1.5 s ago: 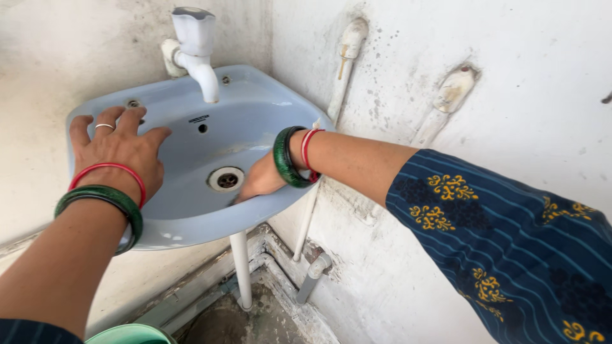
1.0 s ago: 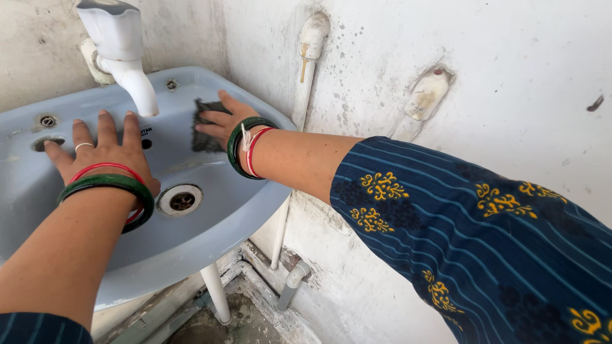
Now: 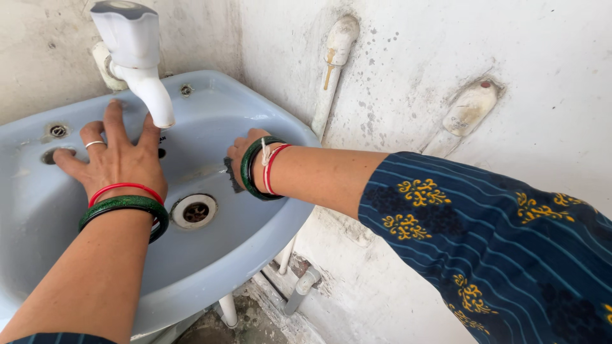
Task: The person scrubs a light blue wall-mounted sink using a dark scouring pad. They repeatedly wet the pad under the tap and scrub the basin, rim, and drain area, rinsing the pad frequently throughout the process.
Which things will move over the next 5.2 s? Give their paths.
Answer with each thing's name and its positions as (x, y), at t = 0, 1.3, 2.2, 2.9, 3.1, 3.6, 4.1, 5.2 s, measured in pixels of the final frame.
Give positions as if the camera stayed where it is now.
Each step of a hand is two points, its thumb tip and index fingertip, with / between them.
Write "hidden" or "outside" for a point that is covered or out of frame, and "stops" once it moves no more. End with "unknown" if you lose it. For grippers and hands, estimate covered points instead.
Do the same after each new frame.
dark scouring pad: (232, 173) (287, 141) hidden hidden hidden hidden hidden (79, 268)
left hand: (137, 161)/(151, 119) (155, 178)/(131, 122) (33, 239)/(55, 189) (35, 238)/(46, 193) (42, 238)/(49, 197) (53, 240)/(56, 199) (47, 245)/(55, 201) (55, 291)/(52, 252)
right hand: (252, 178)/(248, 169) (273, 178)/(288, 152) (80, 336)/(97, 286) (142, 339)/(124, 274) (136, 329)/(93, 279) (261, 238)/(262, 211) (243, 255)/(237, 233) (92, 242)/(92, 216)

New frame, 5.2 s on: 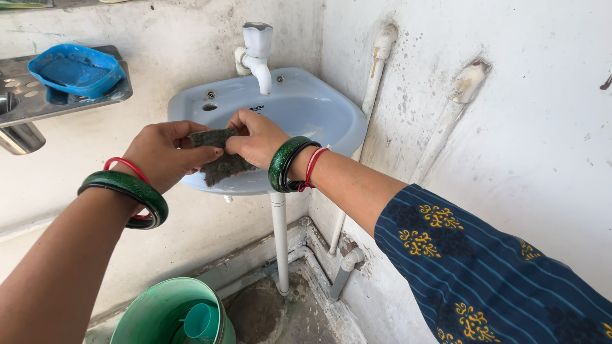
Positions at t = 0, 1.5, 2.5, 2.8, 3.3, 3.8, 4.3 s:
dark scouring pad: (222, 156) (174, 126) (188, 126) (192, 141) (185, 108) (193, 132) (178, 150)
left hand: (217, 153)/(214, 143) (209, 155)/(186, 143) (212, 148)/(169, 121) (217, 167)/(178, 139) (223, 145)/(188, 90) (217, 165)/(172, 123) (218, 155)/(197, 148)
right hand: (229, 146)/(230, 136) (266, 215)/(246, 183) (256, 202)/(249, 182) (245, 193)/(249, 186) (231, 191)/(246, 191) (228, 213)/(242, 207) (231, 195)/(243, 184)

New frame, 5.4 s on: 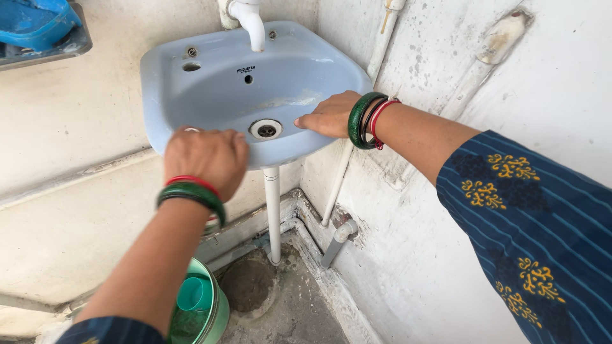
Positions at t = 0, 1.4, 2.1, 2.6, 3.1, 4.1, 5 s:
dark scouring pad: hidden (286, 143) (203, 167) (310, 136) (244, 166) (342, 122) (348, 110)
left hand: (241, 135)/(231, 153) (309, 172)/(271, 122) (191, 126)/(170, 93) (166, 128)/(169, 90) (165, 130)/(172, 95) (169, 130)/(180, 97) (174, 130)/(179, 100)
right hand: (303, 125)/(317, 128) (264, 100)/(260, 117) (209, 170)/(212, 159) (318, 123)/(312, 137) (248, 155)/(258, 153) (346, 108)/(343, 116) (344, 109)/(344, 107)

